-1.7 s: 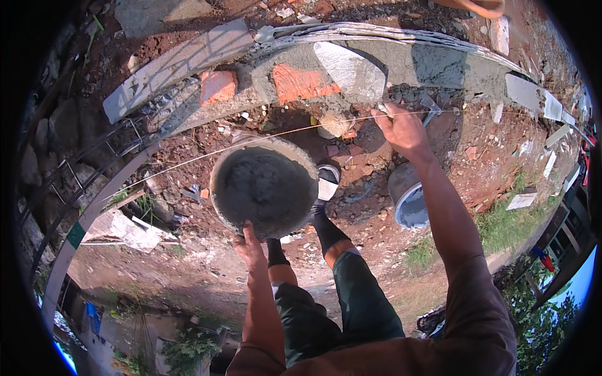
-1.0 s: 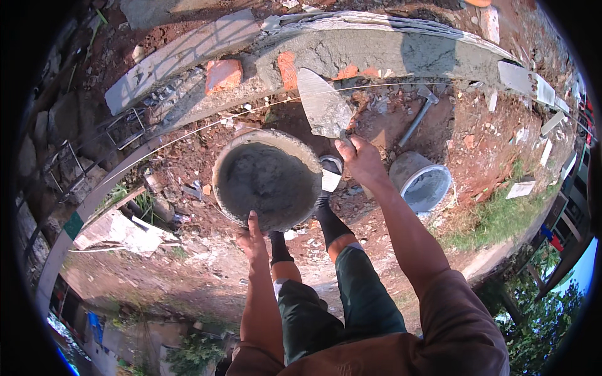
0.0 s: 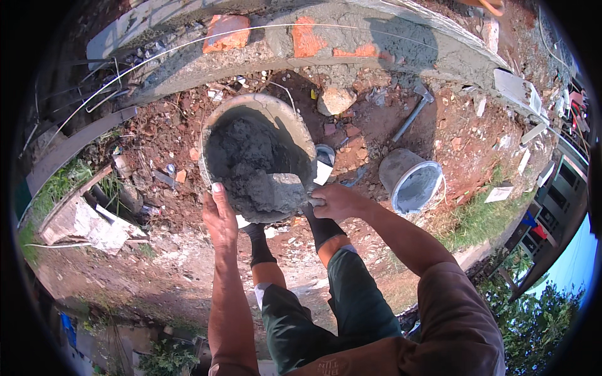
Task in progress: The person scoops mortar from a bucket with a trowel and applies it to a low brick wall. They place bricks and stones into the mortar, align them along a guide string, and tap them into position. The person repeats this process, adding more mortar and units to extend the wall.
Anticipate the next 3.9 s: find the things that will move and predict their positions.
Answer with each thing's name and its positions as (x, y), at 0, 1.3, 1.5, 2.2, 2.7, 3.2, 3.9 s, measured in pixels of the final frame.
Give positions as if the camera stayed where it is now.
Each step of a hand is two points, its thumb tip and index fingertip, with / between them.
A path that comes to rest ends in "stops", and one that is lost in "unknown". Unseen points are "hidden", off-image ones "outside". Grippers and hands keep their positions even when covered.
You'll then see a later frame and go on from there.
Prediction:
beige mortar bucket: (259, 158) (236, 163) (238, 162) (239, 162) (243, 160) (262, 169) (348, 170)
wooden-handled trowel: (282, 193) (414, 57) (432, 63) (347, 92) (265, 133) (307, 185) (369, 222)
left hand: (216, 185)/(217, 184) (187, 187)/(186, 190) (186, 186)/(181, 189) (185, 185)/(185, 191) (189, 172)/(191, 173) (223, 186)/(219, 192) (341, 182)/(314, 190)
right hand: (316, 211)/(317, 200) (423, 92)/(423, 98) (435, 91)/(430, 102) (368, 137)/(366, 150) (285, 174)/(292, 169) (329, 221)/(338, 213) (372, 257)/(370, 259)

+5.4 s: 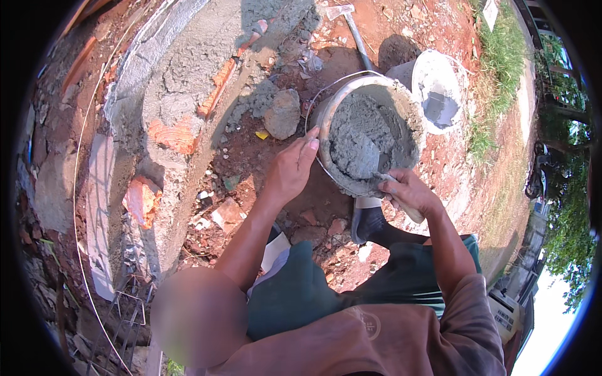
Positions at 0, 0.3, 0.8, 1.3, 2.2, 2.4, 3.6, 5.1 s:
wooden-handled trowel: (362, 158) (390, 162) (351, 150) (404, 162) (192, 171) (188, 206) (276, 192) (275, 192)
orange half brick: (142, 200) (142, 200) (146, 202) (149, 239) (150, 230) (151, 236) (166, 226) (174, 162)
left hand: (313, 143)/(314, 132) (211, 188)/(189, 180) (160, 192)/(126, 203) (162, 231)/(132, 237) (165, 226)/(133, 229) (165, 229)/(133, 232) (188, 233)/(143, 214) (175, 181)/(161, 164)
right hand: (381, 186)/(385, 191) (412, 192)/(413, 197) (395, 186)/(396, 189) (436, 209)/(434, 210) (223, 210)/(238, 188) (220, 227)/(236, 227) (276, 201)/(278, 183) (194, 173)/(196, 176)

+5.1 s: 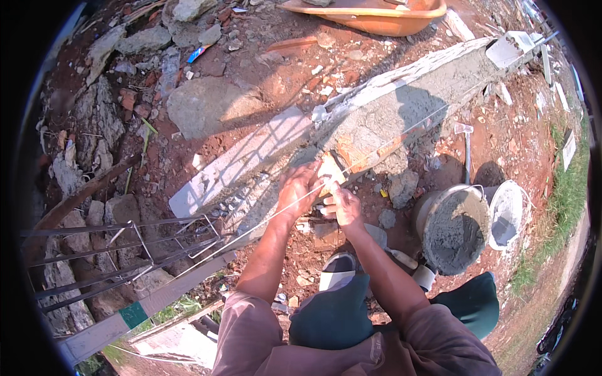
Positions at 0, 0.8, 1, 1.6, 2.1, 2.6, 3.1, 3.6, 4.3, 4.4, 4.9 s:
wooden-handled trowel: (376, 238) (376, 238) (376, 238) (376, 238) (376, 238) (376, 238) (373, 239) (384, 261) (439, 237) (440, 240) (477, 236)
squarish pink brick chunk: hidden outside outside hidden hidden (325, 240) (328, 247) (349, 235) (406, 246) (409, 247) (335, 252)
left hand: (325, 182)/(318, 164) (269, 133)/(253, 126) (266, 139)/(250, 131) (264, 131)/(250, 124) (250, 127)/(240, 120) (330, 241)/(326, 226) (316, 235)/(321, 223) (341, 220)/(346, 208) (408, 235)/(415, 226) (410, 235)/(416, 227) (322, 241)/(325, 235)
right hand: (336, 187)/(330, 190) outside (399, 2)/outside unknown

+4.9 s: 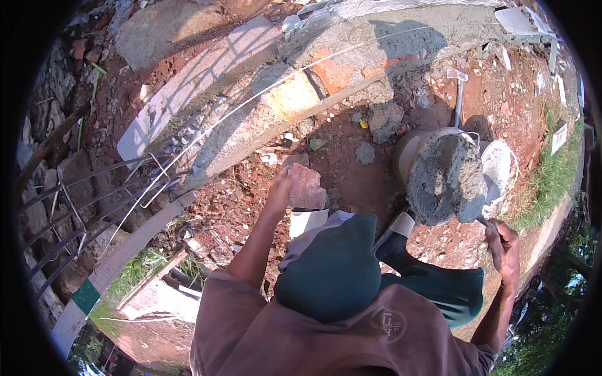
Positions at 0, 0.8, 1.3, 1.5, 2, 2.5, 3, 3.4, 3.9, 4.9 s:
wooden-handled trowel: (469, 188) (300, 168) (341, 174) (340, 179) (344, 177) (348, 177) (352, 173) stops
squarish pink brick chunk: (305, 188) (278, 219) (241, 139) (248, 120) (256, 120) (259, 124) (246, 121) stops
left hand: (289, 176)/(293, 169) (259, 215)/(264, 207) (214, 134)/(208, 130) (224, 109)/(216, 109) (268, 135)/(240, 102) (266, 139)/(239, 105) (256, 127)/(219, 97) (224, 38)/(200, 36) (231, 44)/(206, 41) (218, 37)/(198, 36)
right hand: (486, 227)/(483, 225) (349, 202)/(352, 188) (365, 212)/(368, 203) (366, 214)/(369, 206) (368, 213)/(370, 207) (369, 210)/(372, 206) (368, 209)/(373, 202) (431, 195)/(420, 170) outside unknown

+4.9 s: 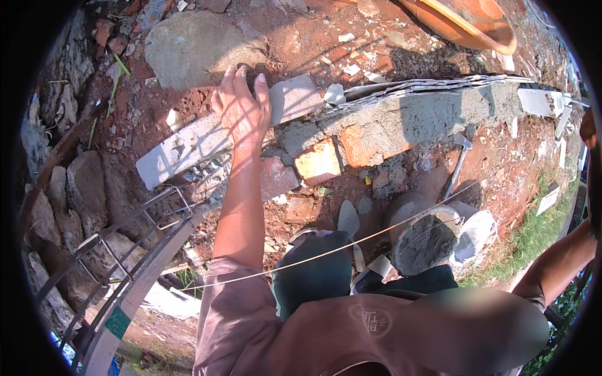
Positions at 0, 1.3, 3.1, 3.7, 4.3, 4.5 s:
wooden-handled trowel: (349, 222) (349, 222) (349, 222) (349, 222) (345, 228) (433, 254)
rough reddish brick fragment: hidden hidden hidden (325, 204) (275, 227) (326, 213)
left hand: (261, 78)/(240, 68) (290, 143)/(273, 130) (251, 91)/(236, 77) (329, 223)/(323, 190) (281, 238)/(272, 215) (329, 230)/(325, 200)

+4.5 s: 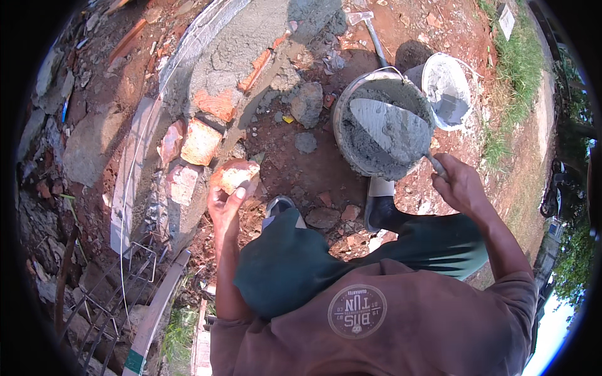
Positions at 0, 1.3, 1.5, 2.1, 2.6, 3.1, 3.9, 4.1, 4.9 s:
wooden-handled trowel: (394, 131) (369, 144) (239, 125) (249, 96) (296, 117) (294, 117) (400, 74) (438, 121) (406, 126)
rough reddish brick fragment: (235, 177) (241, 221) (225, 235) (167, 210) (162, 174) (164, 186) (155, 193) (162, 193) (162, 193)
left hand: (243, 189)/(232, 166) (248, 228)/(239, 213) (232, 239)/(222, 225) (167, 212)/(167, 207) (156, 182)/(156, 185) (156, 190)/(156, 195) (157, 192)/(154, 191) (285, 128)/(275, 114) (352, 116)/(350, 132)
right hand: (432, 177)/(434, 164) (421, 165)/(419, 163) (304, 125)/(299, 115) (308, 128)/(305, 107) (345, 155)/(345, 139) (345, 153)/(343, 139) (444, 143)/(446, 127) (467, 152)/(471, 148) (423, 147)/(424, 151)

